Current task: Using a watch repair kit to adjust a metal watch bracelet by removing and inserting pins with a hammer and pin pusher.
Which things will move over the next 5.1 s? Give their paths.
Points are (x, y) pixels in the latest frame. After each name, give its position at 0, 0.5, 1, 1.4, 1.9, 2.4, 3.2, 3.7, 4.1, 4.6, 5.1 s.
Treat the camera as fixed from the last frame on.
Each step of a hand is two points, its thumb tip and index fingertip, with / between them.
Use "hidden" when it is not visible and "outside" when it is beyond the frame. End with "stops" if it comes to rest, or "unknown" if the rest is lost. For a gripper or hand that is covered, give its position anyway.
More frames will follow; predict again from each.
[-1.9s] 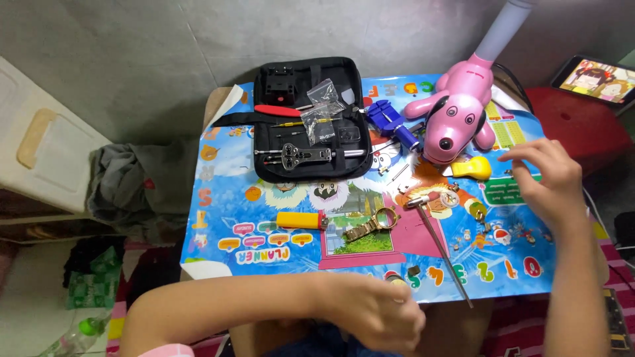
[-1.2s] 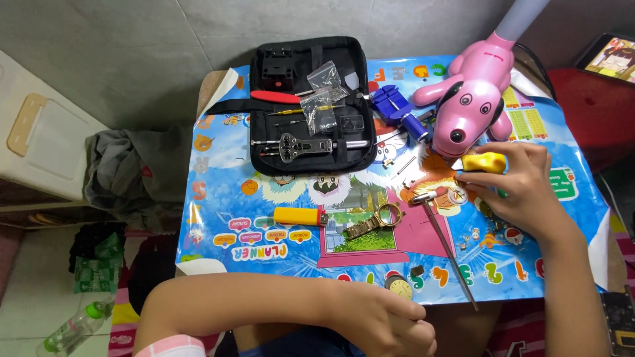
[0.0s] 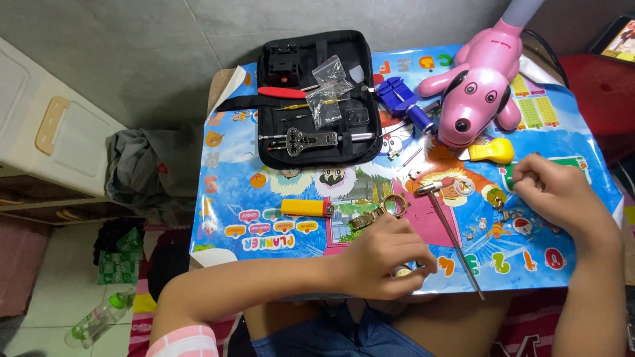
small gold bracelet link piece: (499, 206) (495, 202) (501, 199) (473, 211) (417, 234) (421, 243) (417, 244) hidden hidden hidden hidden
small dark metal end link: (503, 168) (535, 157) stops
left hand: (423, 270)/(429, 274) (423, 271)/(429, 274) (431, 280)/(431, 282) (420, 255)/(429, 251) (414, 237)/(417, 235) (418, 247)/(421, 241) (418, 242)/(414, 245) (380, 171)/(380, 169) (290, 125)/(287, 130) (267, 112)/(269, 117) (284, 131)/(281, 134)
right hand: (520, 182)/(515, 182) (504, 209)/(491, 201) (500, 206)/(501, 195) (461, 229)/(461, 225) (422, 235)/(420, 233) (427, 239)/(425, 250) (427, 244)/(425, 247) (455, 227)/(456, 226) (450, 225)/(450, 226) (446, 226)/(448, 228) (443, 228)/(443, 228)

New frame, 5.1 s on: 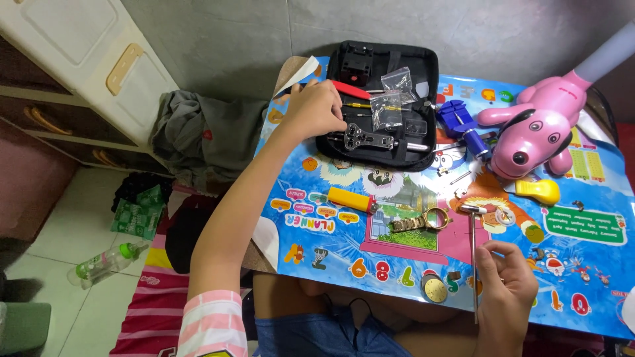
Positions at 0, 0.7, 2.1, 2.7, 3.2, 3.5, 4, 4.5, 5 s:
thin metal watch pin: (496, 254) hidden hidden (430, 186) (435, 196) (434, 197) (434, 194) (435, 202) (432, 196)
left hand: (341, 125)/(338, 127) (371, 80)/(364, 86) (301, 133)/(298, 147) (428, 206)/(418, 201) (434, 200)/(426, 199) (431, 203)/(426, 203) (431, 190)/(432, 189) (432, 197)/(438, 197) (422, 189)/(426, 192)
right hand: (480, 249)/(479, 250) (493, 226)/(480, 222) (448, 181)/(446, 169) (439, 192)/(432, 183) (443, 198)/(438, 200) (443, 199)/(439, 200) (441, 195)/(436, 197) (439, 201)/(436, 205) (434, 199)/(438, 194)

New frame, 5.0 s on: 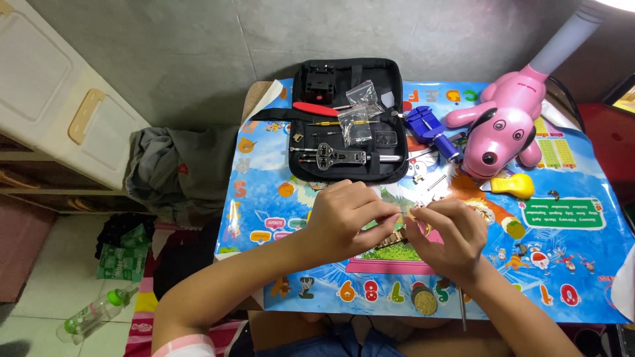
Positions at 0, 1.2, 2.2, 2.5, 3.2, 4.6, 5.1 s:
thin metal watch pin: (405, 213) (403, 235) (399, 216) (398, 213) (398, 220) (400, 230) (402, 227)
left hand: (393, 209)/(396, 212) (393, 238)/(388, 241) (393, 217)/(395, 221) (390, 212)/(393, 218) (394, 218)/(400, 217) (398, 230)/(402, 230) (397, 230)/(402, 231)
right hand: (409, 213)/(412, 209) (411, 234)/(404, 237) (406, 219)/(403, 220) (401, 218)/(398, 214) (402, 221)/(401, 220) (406, 228)/(402, 230) (406, 237)/(398, 224)

